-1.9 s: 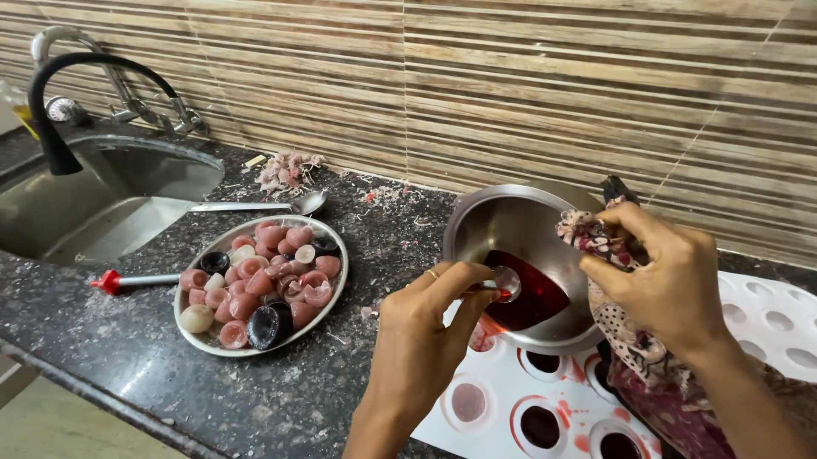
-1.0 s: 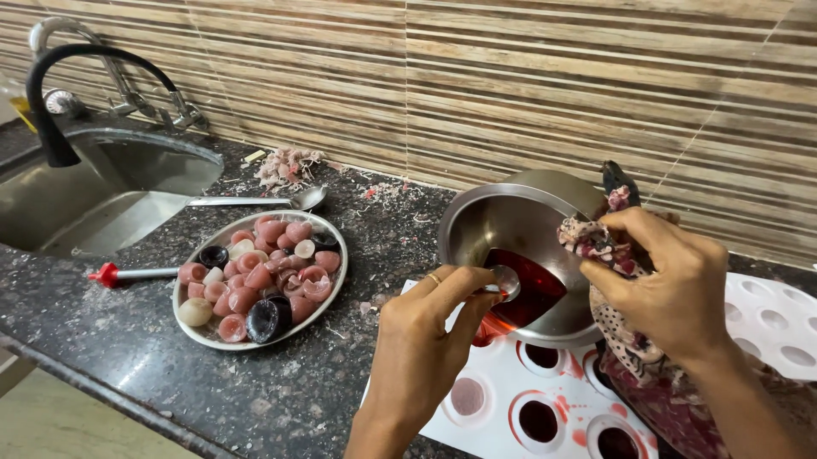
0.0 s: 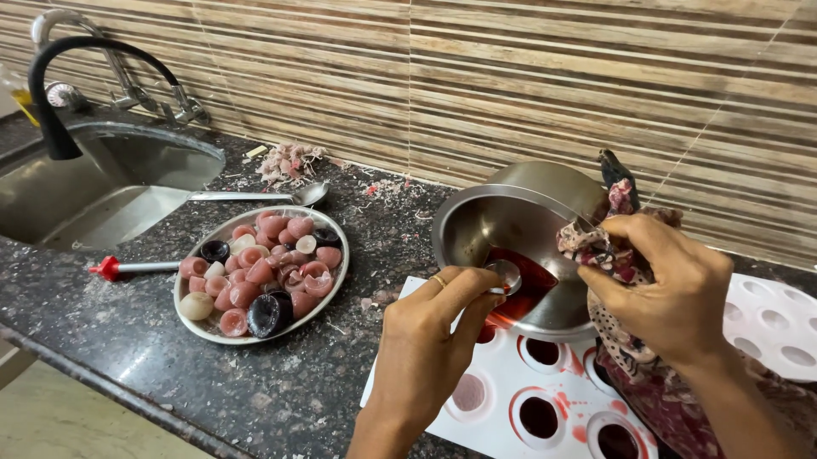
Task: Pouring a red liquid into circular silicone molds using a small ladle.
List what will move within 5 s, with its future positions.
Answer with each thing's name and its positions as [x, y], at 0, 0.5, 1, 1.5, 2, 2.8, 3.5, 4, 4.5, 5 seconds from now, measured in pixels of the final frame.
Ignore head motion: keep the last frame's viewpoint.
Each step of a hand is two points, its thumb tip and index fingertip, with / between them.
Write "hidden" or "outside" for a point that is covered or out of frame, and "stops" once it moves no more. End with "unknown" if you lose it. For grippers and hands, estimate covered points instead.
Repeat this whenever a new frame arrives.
small steel ladle: [502, 279] [501, 278] [500, 277] [500, 277] [505, 284] [509, 276] [510, 280] [500, 294] [497, 310] [494, 314]
maroon patterned cloth: [624, 325] [622, 325] [622, 326] [623, 326] [617, 326] [612, 301] [606, 297] [601, 288] [604, 290] [608, 287]
left hand: [497, 296]/[500, 281] [498, 299]/[500, 282] [495, 301]/[500, 287] [483, 312]/[489, 294] [489, 323]/[497, 313] [490, 324]/[497, 316] [485, 340]/[496, 330] [480, 351]/[488, 344] [475, 357]/[484, 356] [473, 371]/[480, 368]
right hand: [582, 260]/[603, 229] [585, 264]/[608, 229] [586, 263]/[610, 233] [585, 260]/[610, 229] [582, 261]/[607, 228] [576, 267]/[603, 236] [599, 291]/[607, 264] [561, 340]/[597, 284] [574, 340]/[596, 299] [572, 340]/[598, 305]

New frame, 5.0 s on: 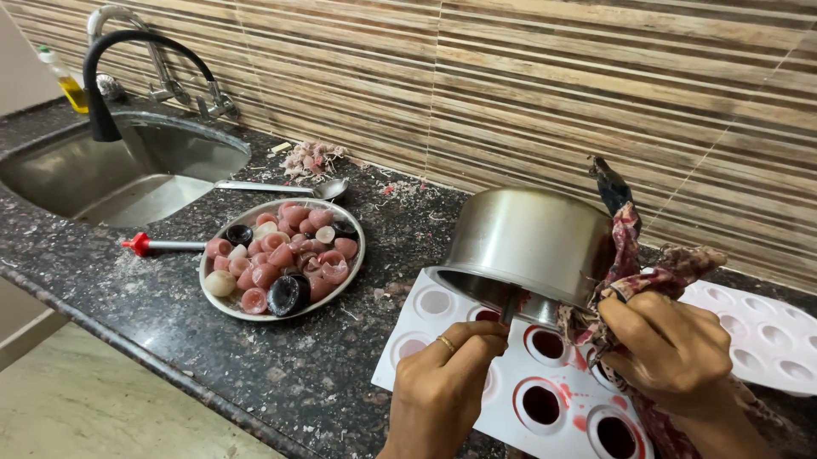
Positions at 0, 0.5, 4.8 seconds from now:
stainless steel pot: [526, 255] [528, 254] outside
small steel ladle: [512, 301] [515, 301] [726, 412]
maroon patterned cloth: [619, 286] [619, 285] outside
left hand: [490, 352]/[497, 348] [487, 356]/[498, 356] outside

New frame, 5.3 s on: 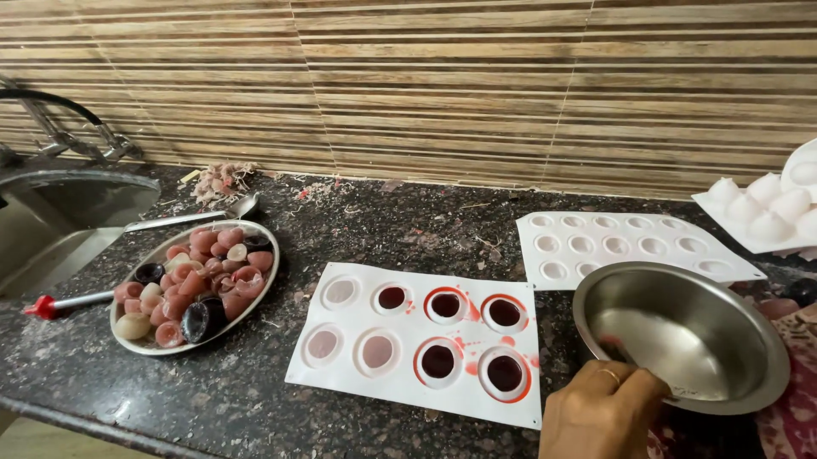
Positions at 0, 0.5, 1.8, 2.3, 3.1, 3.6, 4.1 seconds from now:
small steel ladle: [614, 334] [640, 354] stops
white eight-cavity silicone mold: [415, 334] [415, 334] [416, 338] [412, 339] [402, 330] [400, 322] [397, 317]
left hand: [650, 399]/[657, 386] [443, 334]/[445, 305] [337, 267]/[340, 264] [334, 264]/[338, 260] [329, 257]/[333, 254] [324, 251]/[330, 248] [324, 244]/[329, 240]

